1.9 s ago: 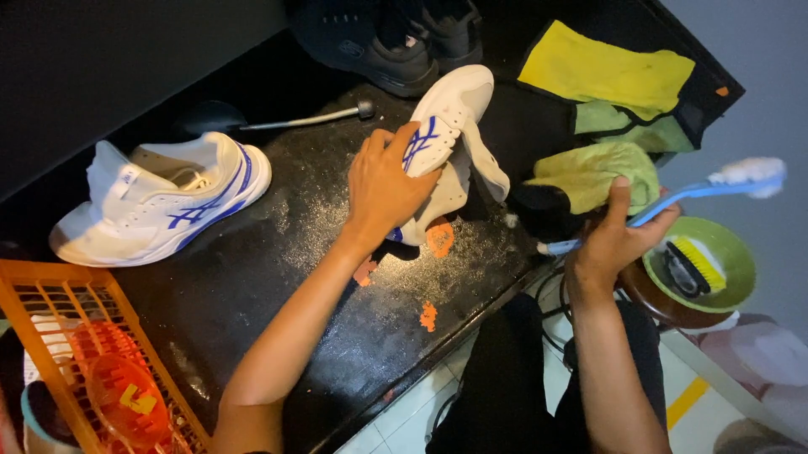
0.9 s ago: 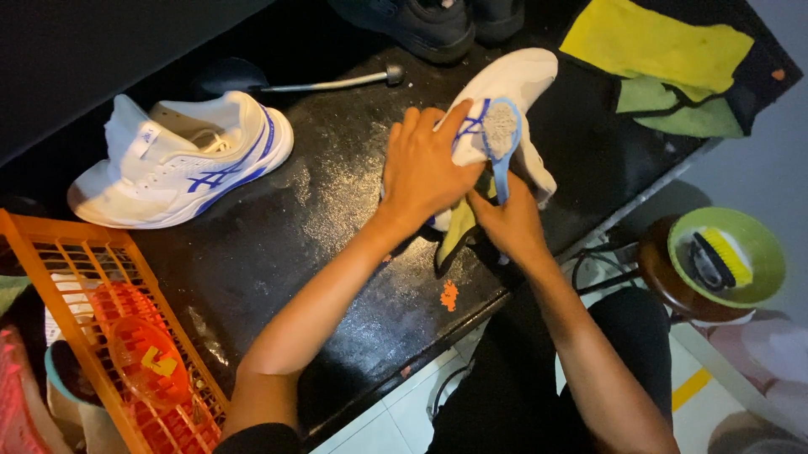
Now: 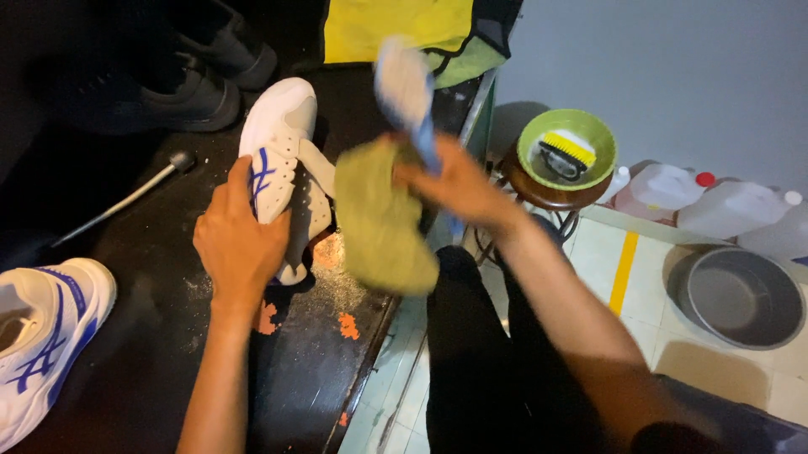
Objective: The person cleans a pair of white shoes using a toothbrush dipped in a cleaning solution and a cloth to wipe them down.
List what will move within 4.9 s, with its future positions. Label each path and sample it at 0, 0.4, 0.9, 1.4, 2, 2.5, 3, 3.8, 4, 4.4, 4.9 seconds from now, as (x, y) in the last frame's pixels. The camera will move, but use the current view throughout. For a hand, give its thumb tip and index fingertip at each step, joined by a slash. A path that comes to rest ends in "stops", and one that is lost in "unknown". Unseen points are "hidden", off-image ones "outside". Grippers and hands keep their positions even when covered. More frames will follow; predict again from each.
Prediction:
white sneaker with blue stripes: (288, 174) (275, 173) (275, 170) (278, 173) (253, 165) (180, 176) (188, 184) (197, 185) (203, 201) (248, 210) (303, 210)
light blue long-handled brush: (420, 126) (377, 60) (524, 107) (548, 164) (562, 160) (581, 139) (583, 150) (513, 197) (379, 288) (344, 280) (307, 272)
green microfiber cloth with dark trim: (379, 217) (385, 104) stops
left hand: (279, 207)/(245, 161) (272, 205)/(234, 158) (271, 202)/(239, 154) (268, 206)/(239, 158) (215, 198)/(213, 157) (162, 231)/(123, 189) (177, 254)/(138, 203) (195, 260)/(146, 208) (206, 266)/(144, 227) (238, 275)/(187, 222) (259, 230)/(237, 206)
right hand: (392, 165)/(389, 159) (372, 77)/(381, 49) (546, 132)/(529, 114) (576, 188)/(576, 182) (571, 163)/(565, 167) (582, 170)/(584, 150) (572, 178)/(573, 165) (537, 219)/(524, 215) (416, 315)/(391, 290) (353, 271)/(340, 263) (358, 307)/(331, 288)

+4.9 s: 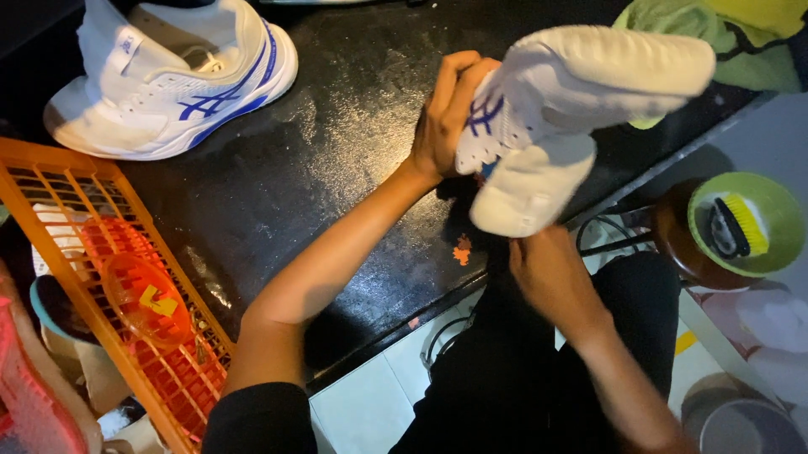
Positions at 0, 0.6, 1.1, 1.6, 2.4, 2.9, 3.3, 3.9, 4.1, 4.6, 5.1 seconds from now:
white sneaker with blue stripes: (555, 113) (574, 130) (566, 98) (534, 84) (552, 88) (550, 85) (561, 82) (563, 115) (561, 109) (567, 111) (574, 111)
light blue long-handled brush: (486, 177) (485, 174) (485, 171) (479, 167) (483, 169) (483, 174) (491, 189) (502, 208) (500, 205) (494, 197) hidden
left hand: (494, 106)/(494, 67) (517, 121)/(511, 79) (503, 102)/(503, 60) (489, 83)/(488, 44) (485, 81)/(487, 48) (494, 86)/(489, 45) (503, 91)/(494, 42) (507, 116)/(499, 61) (506, 113)/(496, 67) (507, 104)/(501, 64) (508, 100)/(509, 59)
right hand: (513, 240)/(497, 206) (495, 232)/(488, 223) (499, 221)/(488, 218) (501, 235)/(486, 211) (491, 214)/(486, 226) (493, 193)/(485, 168) (498, 210)/(491, 202) (500, 233)/(495, 221) (487, 218)/(486, 217) (501, 250)/(491, 198) (497, 218)/(486, 188)

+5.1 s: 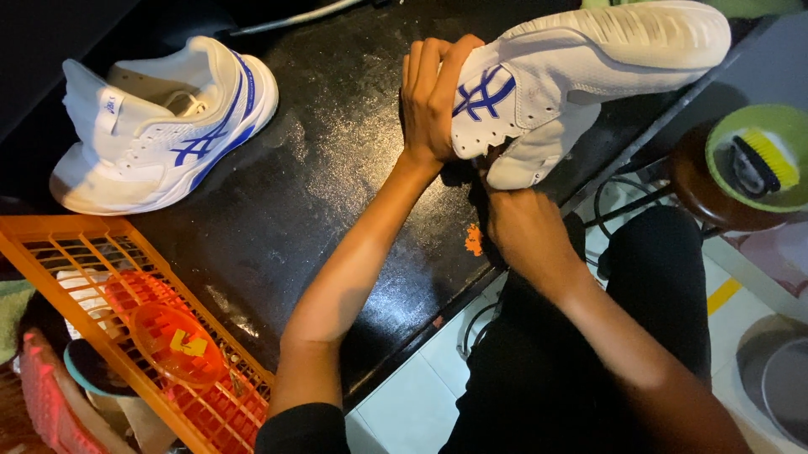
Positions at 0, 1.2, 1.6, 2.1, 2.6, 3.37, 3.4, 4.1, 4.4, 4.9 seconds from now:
white sneaker with blue stripes: (555, 86) (510, 59) (500, 54) (467, 36) (461, 33) (492, 36) (481, 30) (469, 22) (473, 23) (461, 26)
light blue long-handled brush: hidden (499, 175) (517, 181) (505, 198) (486, 170) (485, 167) (487, 165) (496, 180) (490, 147) (500, 167)
left hand: (486, 88)/(480, 46) (459, 67)/(447, 26) (449, 61)/(440, 27) (427, 110)/(417, 24) (417, 119)/(409, 26) (445, 77)/(423, 26) (441, 84)/(418, 26) (422, 103)/(411, 31) (430, 71)/(411, 20) (417, 121)/(398, 29)
right hand: (500, 206)/(483, 177) (498, 194)/(489, 170) (511, 203)/(514, 164) (479, 205)/(481, 193) (565, 194)/(541, 239) (557, 176)/(520, 221) (570, 180)/(532, 228) (552, 214)/(541, 246) (549, 159)/(528, 192) (590, 179)/(561, 228)

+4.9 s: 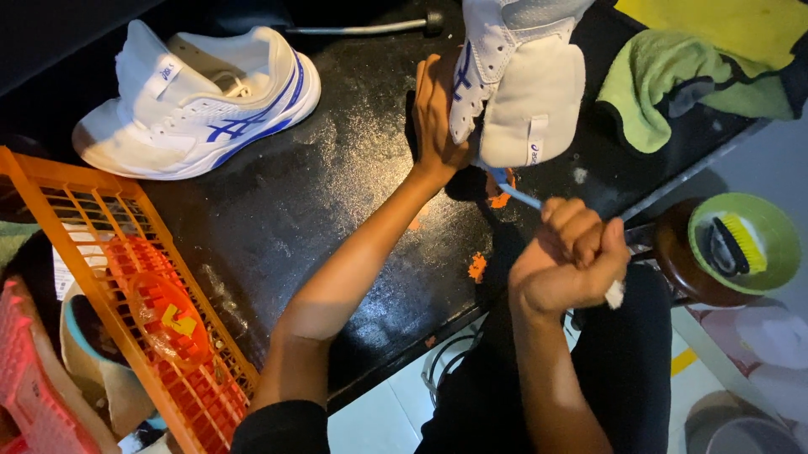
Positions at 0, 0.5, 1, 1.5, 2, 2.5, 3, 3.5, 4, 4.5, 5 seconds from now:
white sneaker with blue stripes: (518, 69) (537, 83) (537, 74) (534, 74) (547, 75) (562, 79) (566, 67) (550, 68) (553, 91) (564, 92) (565, 80)
light blue long-handled brush: (533, 202) (528, 192) (536, 188) (552, 213) (541, 202) (557, 198) (554, 196) (549, 204) (520, 187) (532, 180) (537, 198)
left hand: (461, 145)/(455, 60) (486, 89)/(482, 59) (493, 97)/(483, 55) (492, 103)/(484, 67) (506, 132)/(490, 60) (516, 96)/(505, 55) (536, 103)/(508, 50) (509, 115)/(497, 57) (516, 109)/(504, 60) (539, 120)/(513, 61) (530, 112)/(504, 60)
right hand: (616, 227)/(580, 267) (599, 206)/(570, 239) (614, 196)/(588, 239) (638, 238)/(602, 274) (606, 226)/(580, 260) (561, 195)/(555, 232) (568, 238)/(572, 271) (589, 242)/(581, 276) (536, 211)/(526, 195) (558, 206)/(548, 238) (588, 229)/(564, 262)

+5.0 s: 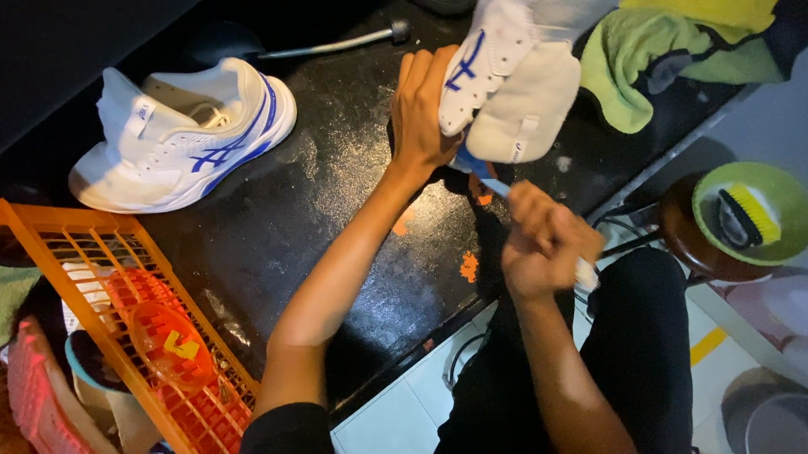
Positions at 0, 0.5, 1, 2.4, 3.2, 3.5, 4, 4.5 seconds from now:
white sneaker with blue stripes: (518, 73) (500, 62) (484, 54) (539, 97) (540, 99) (554, 105) (575, 33) (584, 48)
light blue long-handled brush: (505, 192) (516, 206) (508, 208) (514, 193) (537, 192) (551, 224) (604, 296) (618, 302)
left hand: (483, 109)/(460, 60) (460, 121)/(448, 64) (451, 94)/(435, 67) (493, 122)/(477, 90) (491, 123)/(479, 93) (490, 125)/(480, 96) (461, 74)/(487, 44) (471, 98)/(494, 79)
right hand: (555, 218)/(539, 253) (602, 225)/(582, 264) (597, 236)/(566, 271) (497, 227)/(504, 244) (522, 219)/(526, 238) (550, 286)/(546, 295) outside/(716, 398) outside/(751, 404)

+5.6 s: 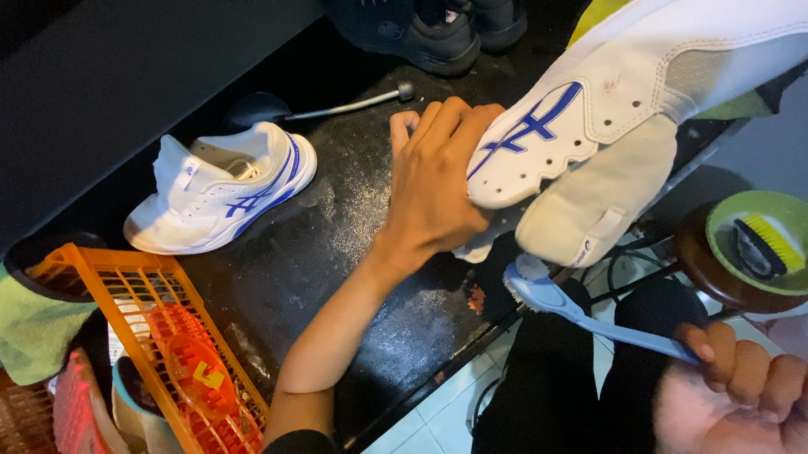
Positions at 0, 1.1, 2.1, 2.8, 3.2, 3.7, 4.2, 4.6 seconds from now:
white sneaker with blue stripes: (606, 132) (486, 164) (490, 162) (511, 166) (520, 156) (515, 159) stops
light blue long-handled brush: (612, 330) (541, 278) (576, 255) (575, 257) (568, 256) (567, 254) (594, 220) (579, 255)
left hand: (512, 188)/(501, 119) (453, 150)/(438, 171) (463, 167)/(478, 119) (481, 185)/(498, 133) (501, 229)/(495, 206) (520, 239)/(503, 227) (516, 233)/(503, 235) (513, 233)/(502, 237)
right hand: (804, 381)/(767, 420) (570, 344)/(563, 297) (617, 303)/(599, 263) (595, 314)/(584, 269) (607, 314)/(580, 267) (604, 317)/(581, 263) (638, 276)/(610, 227) (629, 310)/(598, 260)

